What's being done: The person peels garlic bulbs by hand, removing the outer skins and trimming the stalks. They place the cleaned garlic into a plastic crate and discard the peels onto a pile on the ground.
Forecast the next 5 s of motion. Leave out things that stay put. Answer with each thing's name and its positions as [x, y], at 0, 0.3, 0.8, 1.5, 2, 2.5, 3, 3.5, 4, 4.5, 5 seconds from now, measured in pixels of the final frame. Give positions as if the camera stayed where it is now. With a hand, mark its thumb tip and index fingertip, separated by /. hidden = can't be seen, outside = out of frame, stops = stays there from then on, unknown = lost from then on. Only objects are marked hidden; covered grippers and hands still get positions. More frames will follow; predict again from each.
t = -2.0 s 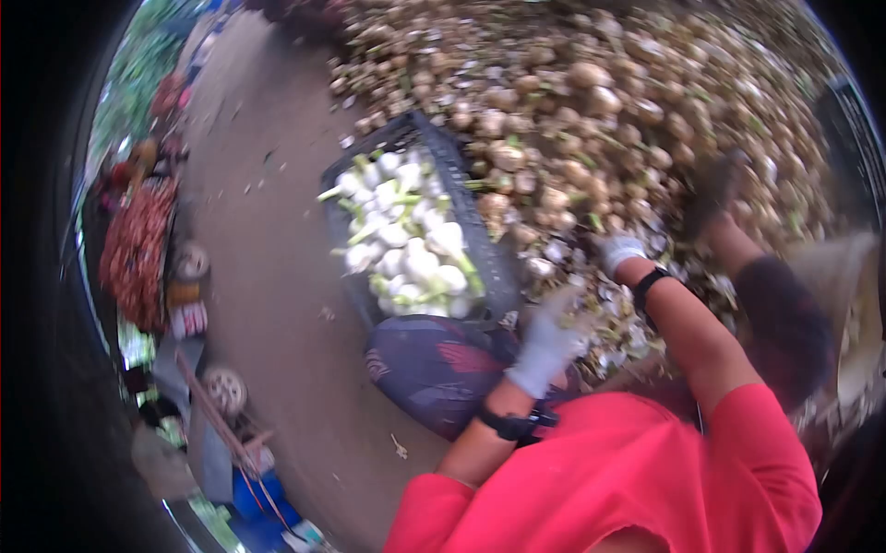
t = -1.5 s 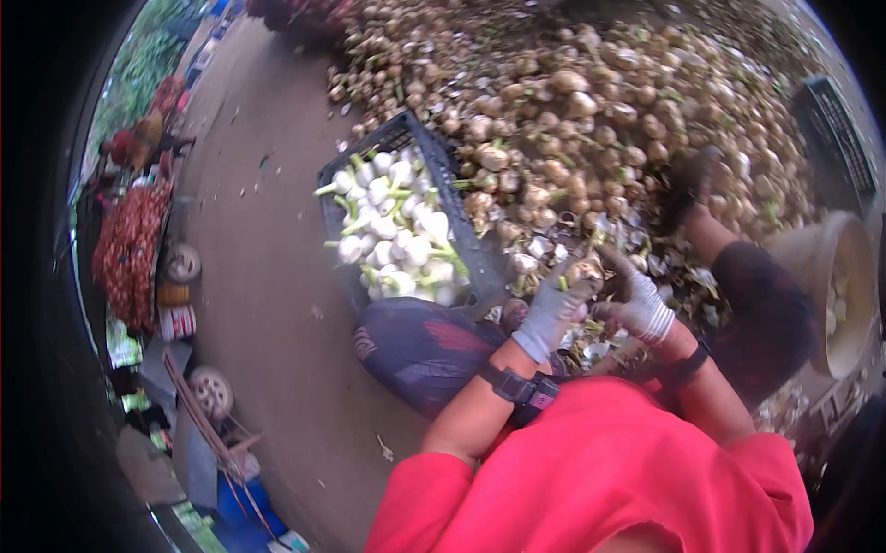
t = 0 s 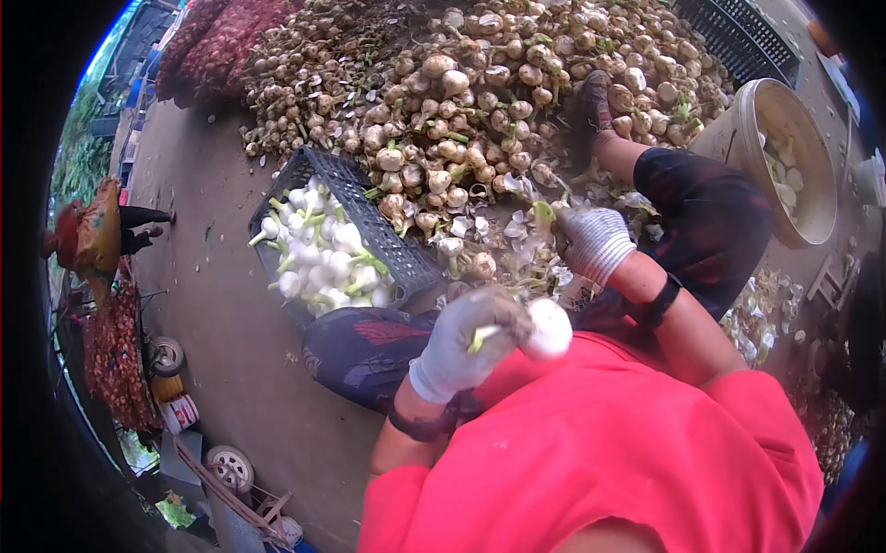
garlic bulb: [544, 329] [462, 249] [490, 250] [487, 269] [497, 265] [440, 340] [432, 292] [281, 243] hidden hidden hidden
garlic bulb: hidden hidden hidden hidden hidden hidden hidden hidden [392, 257] [787, 219] hidden
left hand: [523, 327]/[515, 322] [439, 261]/[433, 249] [492, 272]/[491, 260] [480, 291]/[472, 284] [496, 287]/[497, 279] [386, 312]/[377, 307] [388, 280]/[379, 263] [274, 267]/[262, 247] [386, 249]/[382, 246] [731, 282]/[742, 176] [297, 217]/[300, 214]
right hand: [558, 244]/[567, 237] [587, 280]/[583, 257] [516, 266]/[524, 259] [524, 280]/[521, 262] [526, 282]/[533, 276] [547, 315]/[543, 313] [458, 291]/[451, 285] [530, 246]/[524, 236] [498, 266]/[489, 218] [739, 233]/[712, 208] [621, 177]/[620, 154]

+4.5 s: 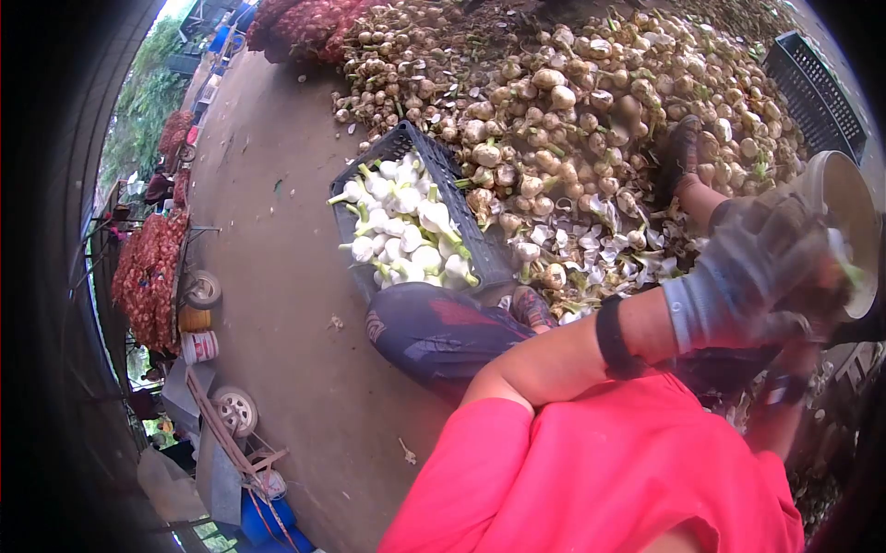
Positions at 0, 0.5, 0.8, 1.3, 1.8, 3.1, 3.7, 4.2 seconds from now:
garlic bulb: [554, 275] [554, 275] [556, 270] [562, 258] [580, 301] [547, 284] [535, 291] [475, 264]
left hand: [787, 318]/[808, 229] [397, 184]/[400, 182] [528, 260]/[525, 263] [578, 249]/[558, 224] [604, 329]/[592, 253] [518, 248]/[563, 238] [510, 247]/[542, 239] [474, 238]/[479, 229]
right hand: [794, 288]/[775, 263] [705, 219]/[706, 197] [558, 275]/[548, 267] [574, 272]/[573, 216] [611, 298]/[608, 295] [679, 301]/[676, 269] [637, 300]/[623, 268] [597, 251]/[586, 224]

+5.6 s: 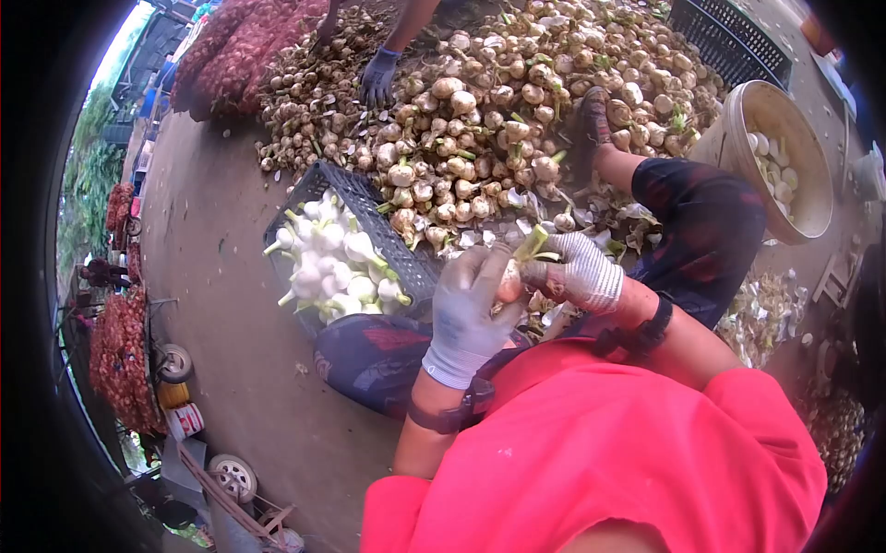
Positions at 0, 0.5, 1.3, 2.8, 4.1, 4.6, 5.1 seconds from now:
garlic bulb: [507, 281] [486, 271] [424, 268] hidden hidden hidden hidden
garlic bulb: hidden hidden hidden hidden [502, 279] [525, 328] [422, 269]
left hand: [517, 298]/[506, 249] [465, 272]/[465, 259] [383, 261]/[411, 264] [377, 266]/[340, 247] [486, 274]/[487, 267] [484, 327]/[484, 323] [388, 283]/[400, 259]
right hand: [520, 267]/[516, 267] [524, 282]/[506, 283] [635, 286]/[642, 270] [501, 218]/[492, 214] [517, 299]/[519, 309] [540, 262]/[542, 250] [578, 265]/[557, 214]

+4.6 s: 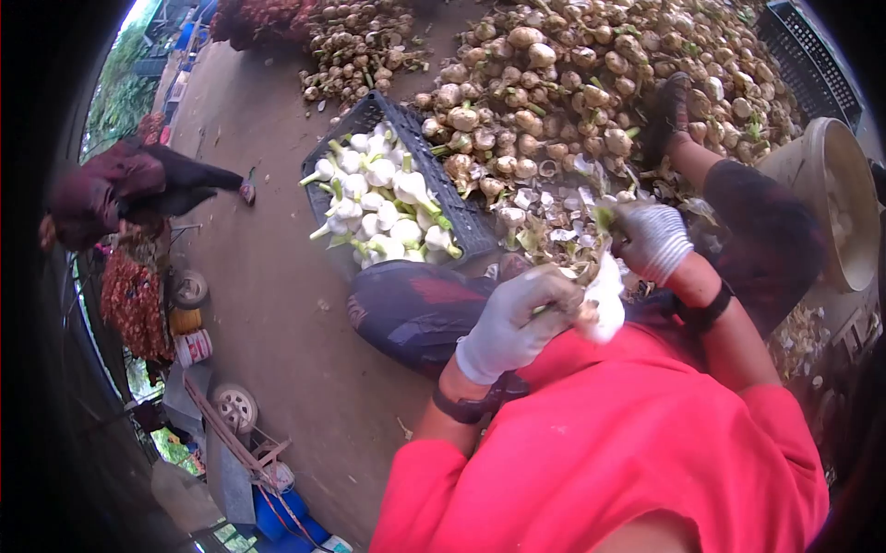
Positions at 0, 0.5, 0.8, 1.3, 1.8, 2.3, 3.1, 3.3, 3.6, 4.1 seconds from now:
garlic bulb: [598, 312] [497, 227] [505, 241] hidden hidden hidden hidden hidden hidden hidden
garlic bulb: [617, 141] [617, 141] [617, 141] [616, 141] [568, 205] [600, 268] [594, 250] [560, 218] [589, 234] [598, 232]
left hand: [568, 308]/[567, 303] [456, 237]/[473, 212] [460, 238]/[480, 217] [369, 179]/[363, 169] [591, 212]/[570, 183] [608, 279]/[604, 215] [565, 216]/[569, 225] [565, 200]/[568, 219] [591, 221]/[574, 229] [577, 220]/[577, 220]
right hand: [617, 242]/[620, 230] [661, 257]/[652, 198] [591, 274]/[575, 268] [616, 152]/[620, 133] [601, 207]/[602, 159] [620, 252]/[610, 249] [620, 250]/[614, 213] [587, 263]/[590, 218] [597, 257]/[596, 240] [633, 206]/[632, 203]

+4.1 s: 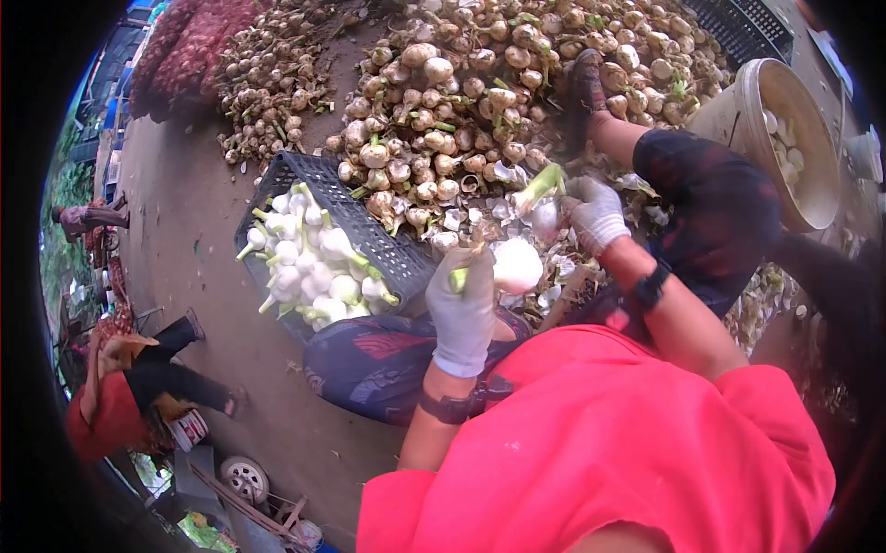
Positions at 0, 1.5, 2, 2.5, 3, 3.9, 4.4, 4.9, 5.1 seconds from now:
garlic bulb: [514, 265] [294, 248] hidden hidden hidden hidden hidden hidden hidden
garlic bulb: hidden hidden [501, 76] [503, 243] [519, 286] [506, 297] [475, 263] hidden hidden
left hand: [491, 257]/[491, 256] [299, 293]/[297, 296] [419, 237]/[416, 223] [515, 242]/[508, 214] [533, 306]/[518, 243] [495, 268]/[488, 250] [431, 272]/[436, 248] [278, 289]/[272, 278] [390, 252]/[381, 227]
right hand: [557, 212]/[556, 207] [576, 287]/[572, 277] [481, 97]/[492, 84] [540, 219]/[527, 200] [541, 266]/[536, 277] [528, 286]/[519, 294] [569, 285]/[560, 261] [523, 122]/[522, 85] [477, 71]/[475, 46]

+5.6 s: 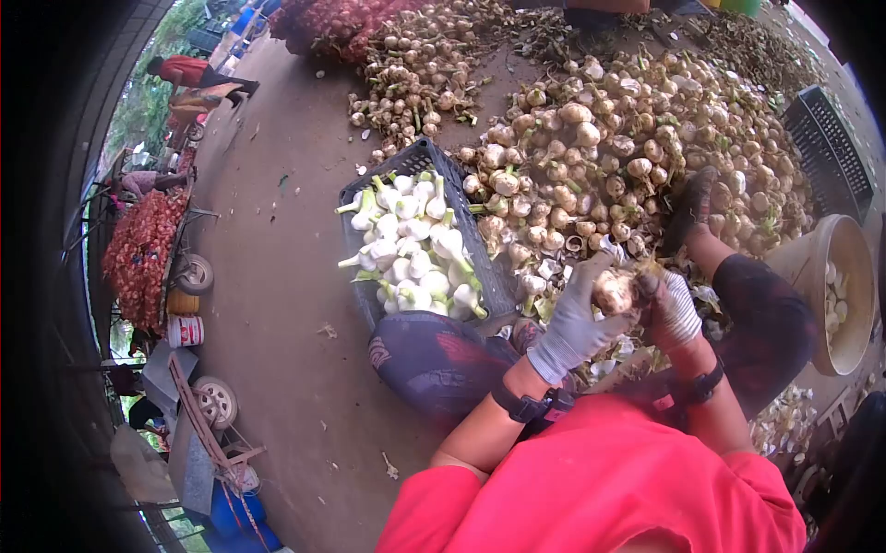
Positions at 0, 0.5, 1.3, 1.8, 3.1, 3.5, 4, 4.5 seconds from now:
garlic bulb: [615, 292] [599, 358] [607, 359] [443, 245] hidden hidden hidden hidden
garlic bulb: hidden hidden hidden hidden [611, 312] [627, 331] [611, 351] [618, 333]
left hand: [631, 319]/[608, 257] [607, 378]/[605, 325] [601, 341]/[596, 340] [409, 244]/[422, 231] [612, 327]/[619, 279] [614, 328]/[605, 303] [606, 332]/[605, 328] [624, 340]/[621, 332]
right hand: [641, 274]/[623, 273] [625, 352]/[617, 350] [628, 355]/[625, 345] [700, 379]/[681, 380] [627, 299]/[621, 311] [660, 347]/[643, 339] [644, 332]/[645, 323] [629, 352]/[634, 344]

